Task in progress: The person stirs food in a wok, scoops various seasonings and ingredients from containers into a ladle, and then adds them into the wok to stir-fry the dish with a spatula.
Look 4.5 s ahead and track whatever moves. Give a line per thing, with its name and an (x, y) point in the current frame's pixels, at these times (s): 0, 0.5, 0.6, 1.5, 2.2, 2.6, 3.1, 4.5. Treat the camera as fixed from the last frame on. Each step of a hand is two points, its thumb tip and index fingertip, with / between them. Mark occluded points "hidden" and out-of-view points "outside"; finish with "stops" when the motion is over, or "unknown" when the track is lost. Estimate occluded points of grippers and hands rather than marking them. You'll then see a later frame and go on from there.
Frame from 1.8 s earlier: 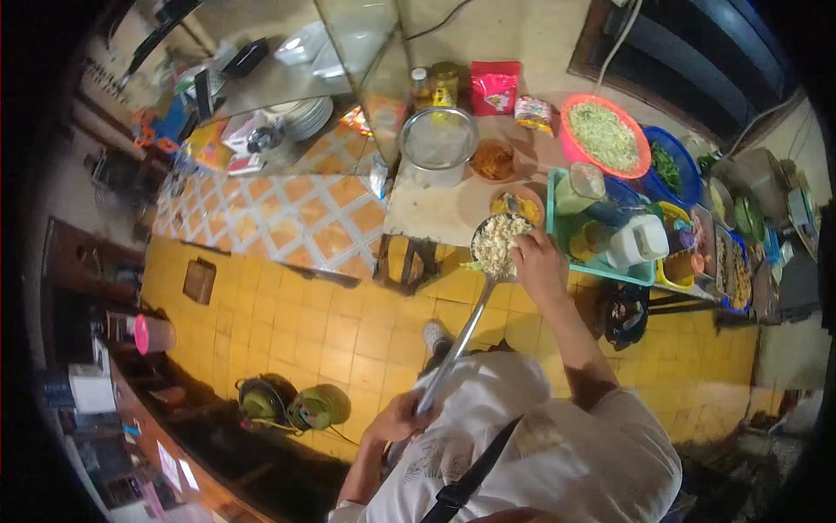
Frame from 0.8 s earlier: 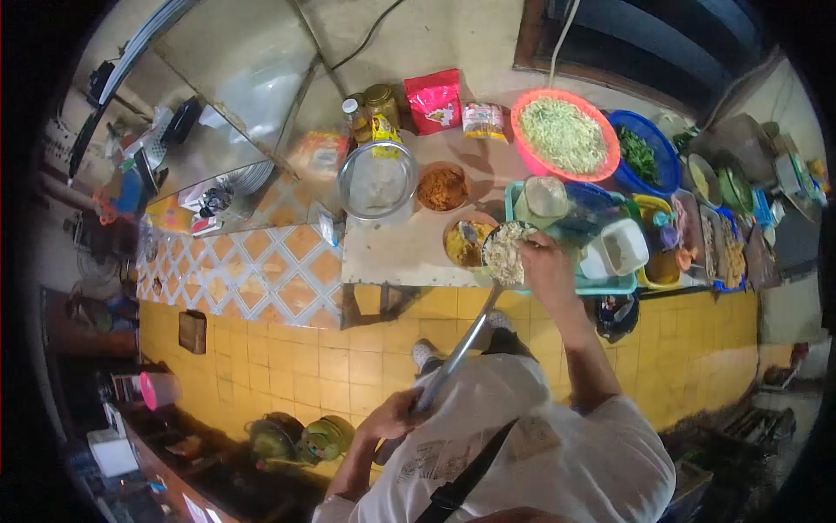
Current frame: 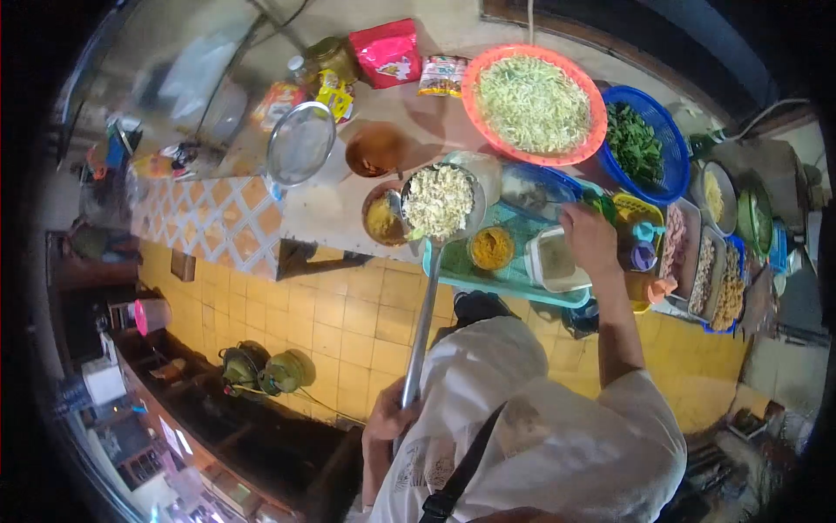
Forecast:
long-handled metal ladle: (427, 298) (446, 363) (446, 368) (482, 327) (501, 330) (506, 332) (508, 342) (502, 332)
small metal seasoning spoon: (546, 205) hidden hidden hidden (576, 275) (581, 280) (589, 260) (577, 279)
left hand: (422, 399)/(421, 387) (477, 443)/(473, 438) (480, 445)/(476, 441) (495, 418)/(489, 413) (510, 416)/(505, 406) (514, 416)/(508, 405) (509, 423)/(507, 408) (506, 415)/(501, 406)
right hand: (571, 222)/(569, 213) (541, 185)/(542, 182) (548, 182)/(550, 179) (570, 260)/(569, 256) (598, 262)/(592, 258) (603, 263)/(596, 260) (610, 246)/(604, 241) (598, 264)/(593, 260)

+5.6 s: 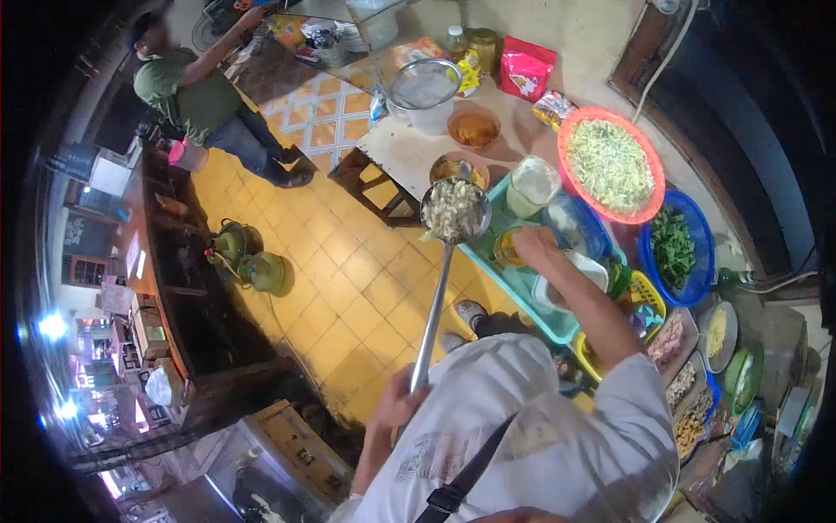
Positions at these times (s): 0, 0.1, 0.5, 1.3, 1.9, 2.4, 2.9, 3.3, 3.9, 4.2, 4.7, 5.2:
long-handled metal ladle: (439, 293) (437, 294) (438, 293) (447, 295) (446, 275) (414, 228) (380, 188) (374, 174) (379, 171) (378, 170) (384, 171) (380, 178)
small metal seasoning spoon: hidden hidden (521, 253) (526, 251) (525, 229) (522, 249) stops
metal chili paste spoon: hidden hidden hidden hidden hidden (477, 135) (487, 127) (490, 137) (483, 138) (472, 122) (467, 112) (487, 139)
left hand: (429, 384)/(424, 380) (428, 385)/(423, 382) (430, 382)/(427, 378) (434, 378)/(431, 376) (431, 361)/(430, 357) (410, 315)/(408, 316) (349, 259)/(355, 253) (335, 233)/(342, 233) (338, 224)/(345, 226) (339, 222)/(347, 223) (340, 227)/(344, 226) (338, 233)/(346, 232)
right hand: (522, 242)/(524, 242) (525, 242)/(525, 243) (541, 240)/(539, 242) (547, 243)/(544, 243) (547, 221)/(546, 223) (484, 157)/(489, 147) (493, 134)/(496, 130) (505, 139)/(507, 142) (496, 143)/(499, 148) (490, 136)/(493, 140) (482, 128)/(485, 129) (496, 146)/(499, 151)

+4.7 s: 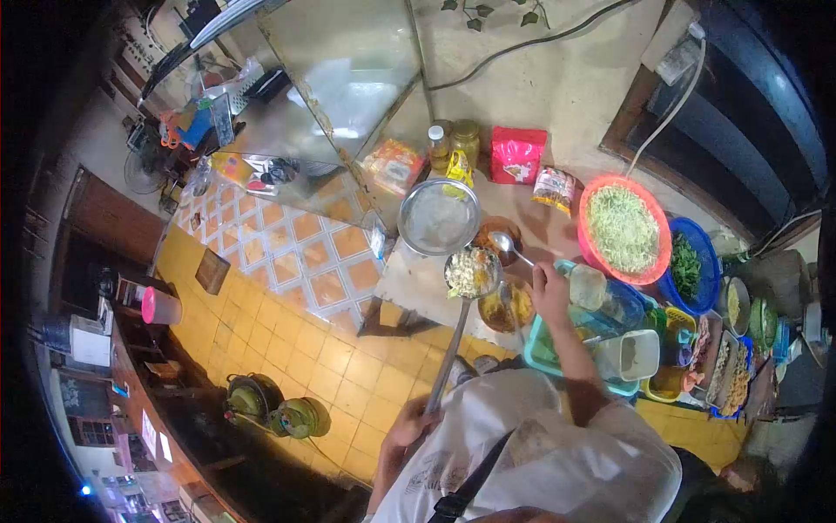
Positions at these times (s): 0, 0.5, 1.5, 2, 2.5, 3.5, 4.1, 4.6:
long-handled metal ladle: (455, 340) (448, 345) (460, 341) (534, 325) (665, 324) (654, 382) (629, 420) (632, 409)
squeeze bottle with light blue cap: (683, 339) (683, 339) (683, 339) (683, 339) (666, 333) (722, 330) (706, 355) (712, 350)
left hand: (442, 413)/(441, 409) (437, 416)/(439, 408) (439, 419)/(438, 417) (494, 403)/(490, 399) (637, 390)/(629, 387) (618, 441)/(619, 434) (591, 479)/(592, 467) (587, 470)/(591, 456)
right hand: (537, 265)/(537, 263) (532, 260)/(533, 262) (521, 262)/(524, 254) (688, 326)/(696, 320) (673, 338)/(670, 334) (725, 350)/(728, 314) (719, 361)/(700, 342) (723, 354)/(701, 337)

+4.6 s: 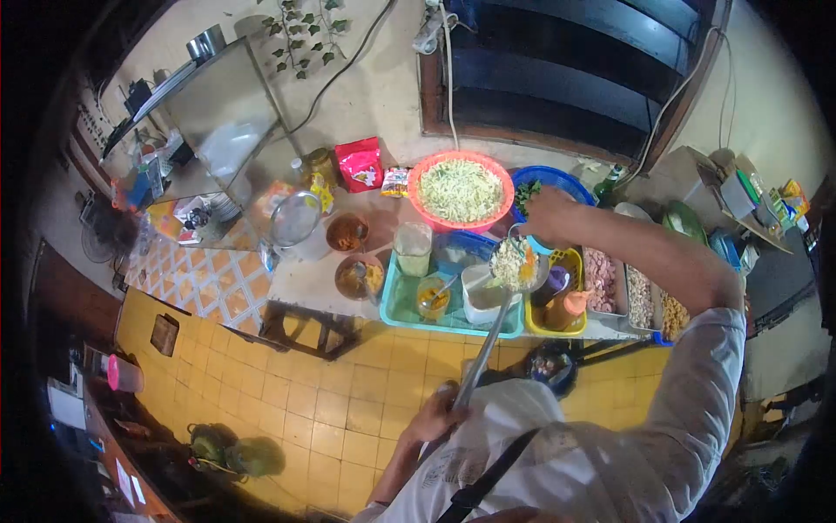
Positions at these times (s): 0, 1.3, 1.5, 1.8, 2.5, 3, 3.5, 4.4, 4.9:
long-handled metal ladle: (491, 335) (554, 295) (553, 300) (554, 300) (544, 288) (522, 266) (549, 247) (611, 286) (618, 291)
squeeze bottle with light blue cap: (543, 237) (593, 207) (592, 221) (601, 213) (591, 210) (577, 238) (551, 265) stops
handful of chopped chicken pieces: hidden hidden hidden hidden hidden hidden hidden (633, 313) (646, 266)
left hand: (463, 411)/(466, 397) (530, 353)/(529, 345) (528, 357)/(526, 350) (527, 358)/(523, 356) (522, 351)/(520, 346) (515, 328)/(511, 329) (544, 299)/(535, 303) (595, 313)/(584, 315) (600, 316)/(593, 312)
right hand: (559, 235)/(521, 230) (601, 217)/(591, 212) (602, 228)/(593, 225) (610, 228)/(602, 221) (599, 217)/(586, 210) (571, 252)/(580, 224) (631, 273)/(635, 262) (632, 308)/(633, 302) (653, 272)/(651, 264)

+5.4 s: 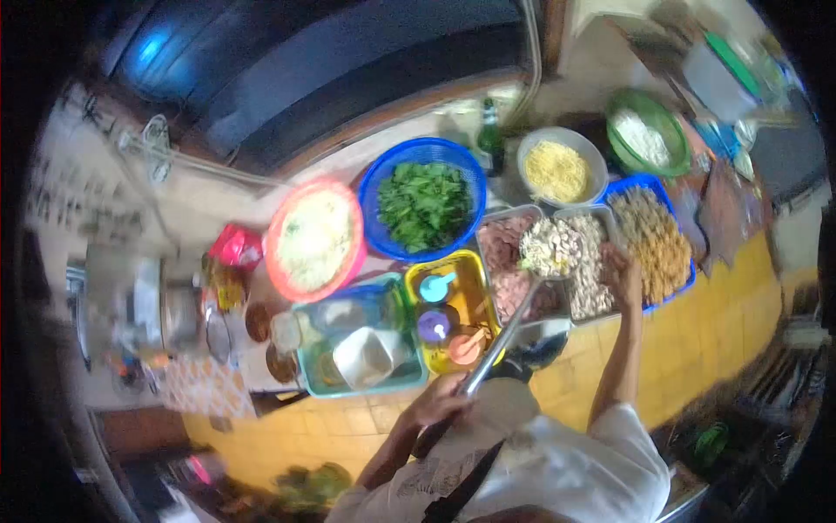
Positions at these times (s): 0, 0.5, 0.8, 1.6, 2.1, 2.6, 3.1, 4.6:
long-handled metal ladle: (511, 327) (337, 481) outside outside outside outside outside outside
handful of chopped chicken pieces: (551, 245) (251, 434) outside outside hidden hidden hidden hidden
left hand: (475, 396)/(473, 388) (384, 514)/(385, 504) outside outside outside outside outside outside
right hand: (608, 259)/(608, 248) (364, 354)/(352, 331) outside outside outside outside outside outside

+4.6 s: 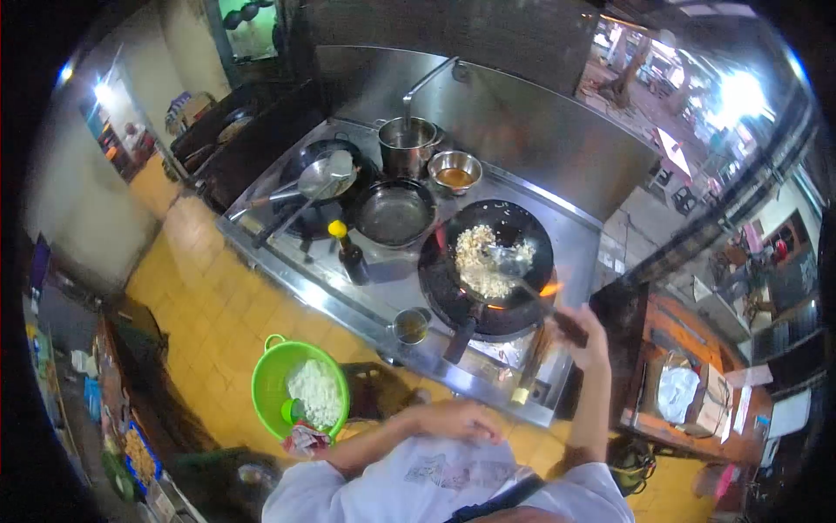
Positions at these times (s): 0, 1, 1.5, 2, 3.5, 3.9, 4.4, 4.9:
long-handled metal ladle: (525, 285) (507, 244) (509, 245) (524, 239) (534, 278) (526, 283) (517, 296) (515, 319)
black wok with handle: (495, 254) (495, 254) (495, 254) (495, 254) (495, 254) (495, 254) (499, 260) (499, 272)
left hand: (488, 439)/(498, 435) (426, 392)/(429, 389) (429, 377)/(430, 377) (428, 378)/(429, 378) (439, 367)/(437, 365) (439, 370)/(437, 368) (479, 336)/(477, 339) (481, 355)/(479, 359)
right hand: (577, 307)/(563, 309) (547, 182)/(543, 188) (552, 192)/(543, 206) (538, 207)/(537, 209) (530, 318)/(535, 325) (521, 329)/(524, 337) (521, 332)/(519, 344) (546, 379)/(545, 362)

